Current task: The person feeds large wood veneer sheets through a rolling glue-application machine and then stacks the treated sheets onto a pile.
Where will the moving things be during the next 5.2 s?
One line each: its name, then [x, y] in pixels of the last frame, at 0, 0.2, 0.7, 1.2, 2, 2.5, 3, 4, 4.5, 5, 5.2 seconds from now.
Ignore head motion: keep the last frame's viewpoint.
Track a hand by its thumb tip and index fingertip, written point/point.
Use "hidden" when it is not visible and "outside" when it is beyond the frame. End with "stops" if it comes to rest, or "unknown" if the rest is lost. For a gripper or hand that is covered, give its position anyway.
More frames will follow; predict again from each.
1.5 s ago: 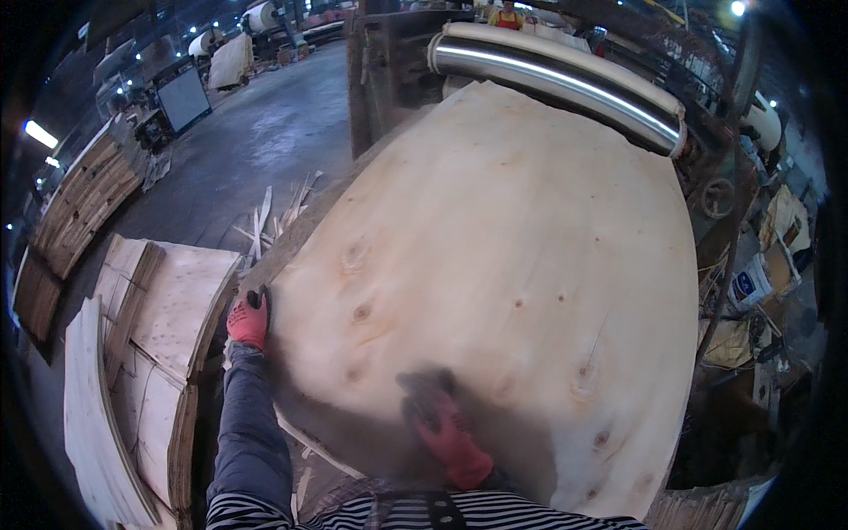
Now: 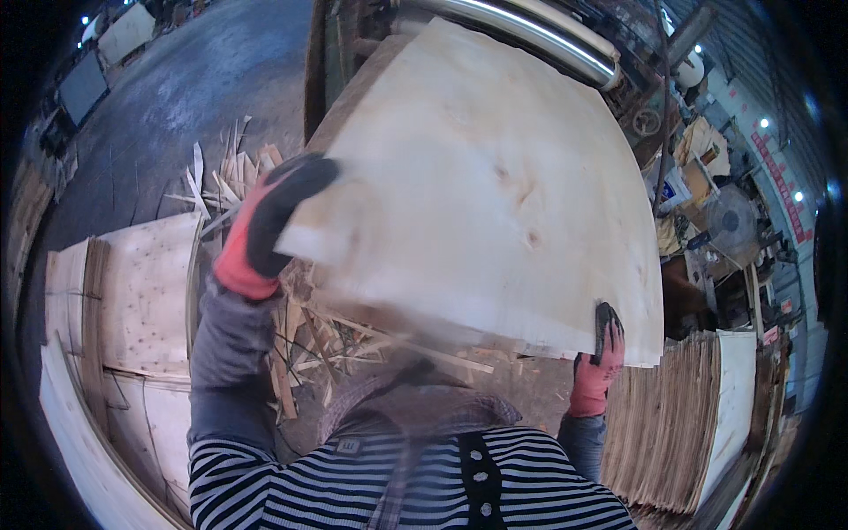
pale veneer sheet with large knots: [484, 179] [472, 140] [488, 127] [484, 126] [490, 125] [491, 124] [510, 116] [520, 58] hidden hidden hidden
veneer sheet with long grey streaks: hidden [458, 265] [458, 265] [458, 265] [458, 265] [458, 265] [458, 265] [458, 265] [462, 185] [430, 156] [495, 116]
left hand: [310, 203]/[322, 163] [300, 212]/[308, 194] [326, 251]/[322, 234] [344, 258]/[333, 234] [338, 246]/[323, 211] [348, 232]/[343, 211] [319, 261]/[306, 234] [317, 249]/[313, 237] [321, 211]/[317, 206] [237, 211]/[254, 185] [289, 238]/[297, 220]
right hand: [582, 348]/[601, 317] [577, 295]/[591, 258] [519, 241]/[525, 213] [518, 238]/[524, 209] [517, 236]/[523, 209] [517, 237]/[522, 210] [526, 231]/[531, 204] [525, 162]/[545, 137] [500, 293]/[526, 261] [565, 358]/[583, 325] [578, 275]/[591, 234]

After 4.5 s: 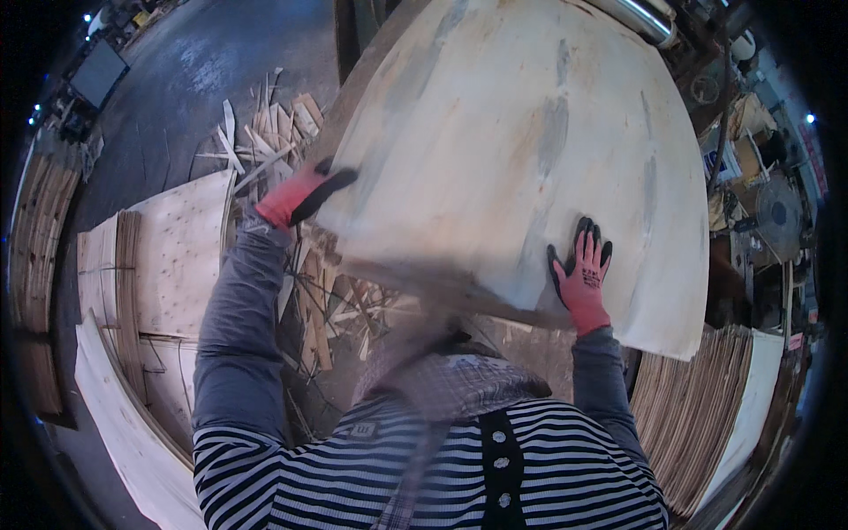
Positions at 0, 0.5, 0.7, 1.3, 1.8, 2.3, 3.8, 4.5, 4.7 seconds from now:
veneer sheet with long grey streaks: [517, 146] [484, 121] [560, 73] [570, 3] outside hidden hidden hidden hidden
veneer sheet with small grey marks: hidden hidden [493, 268] [493, 268] [555, 130] [543, 133] hidden hidden hidden
plain pale veneer sheet: hidden hidden hidden hidden hidden hidden [597, 133] [604, 67] [580, 38]
left hand: [357, 174]/[353, 167] [254, 190]/[273, 157] [322, 204]/[332, 183] [338, 234]/[327, 202] [344, 173]/[337, 167] [248, 171]/[281, 136] [355, 176]/[359, 171] [327, 138]/[342, 127] [350, 199]/[343, 170]
right hand: [551, 266]/[581, 234] [610, 352]/[634, 319] [636, 264]/[656, 221] [565, 112]/[592, 87] [573, 284]/[603, 261] [625, 349]/[643, 336] [548, 309]/[585, 284] [592, 208]/[601, 169] [585, 130]/[592, 102]

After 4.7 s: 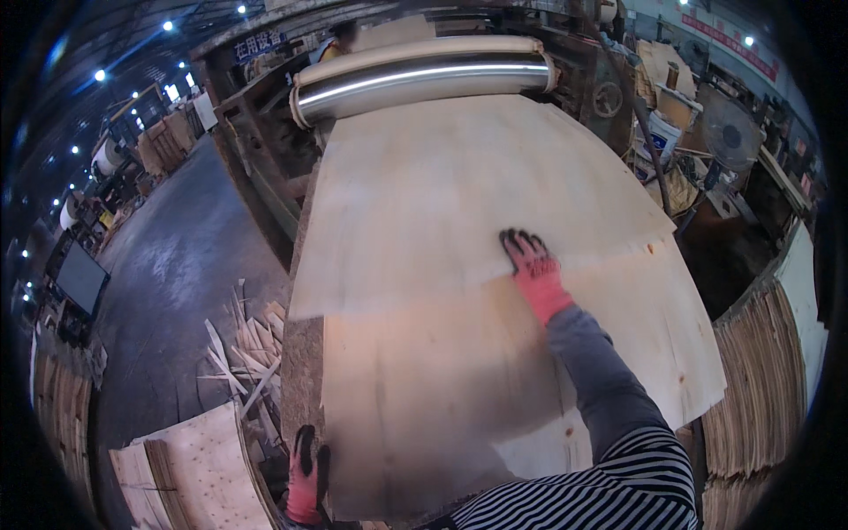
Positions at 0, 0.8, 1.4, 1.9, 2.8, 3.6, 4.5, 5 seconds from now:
plain pale veneer sheet: [457, 185] [445, 122] hidden hidden hidden hidden hidden hidden
veneer sheet with grey streaks and orange knots: [477, 351] [486, 322] [484, 361] [467, 186] [453, 137] hidden hidden hidden
veneer sheet speckled with small knots: hidden hidden hidden [481, 346] [488, 351] [469, 198] [454, 128] hidden
veneer sheet with grey streaks and small knots: hidden hidden hidden hidden hidden [488, 354] [489, 327] [479, 332]
left hand: [324, 455]/[308, 432] [306, 448]/[308, 435] [268, 457]/[278, 438] [310, 453]/[306, 436] [301, 463]/[308, 455] [316, 456]/[309, 432] [291, 441]/[289, 428] [273, 470]/[274, 450]
right hand: [512, 272]/[506, 239] [554, 428]/[579, 394] [568, 463]/[567, 440] [509, 270]/[519, 240] [535, 491]/[560, 455] [497, 280]/[507, 249] [538, 441]/[570, 405] [545, 483]/[553, 451]

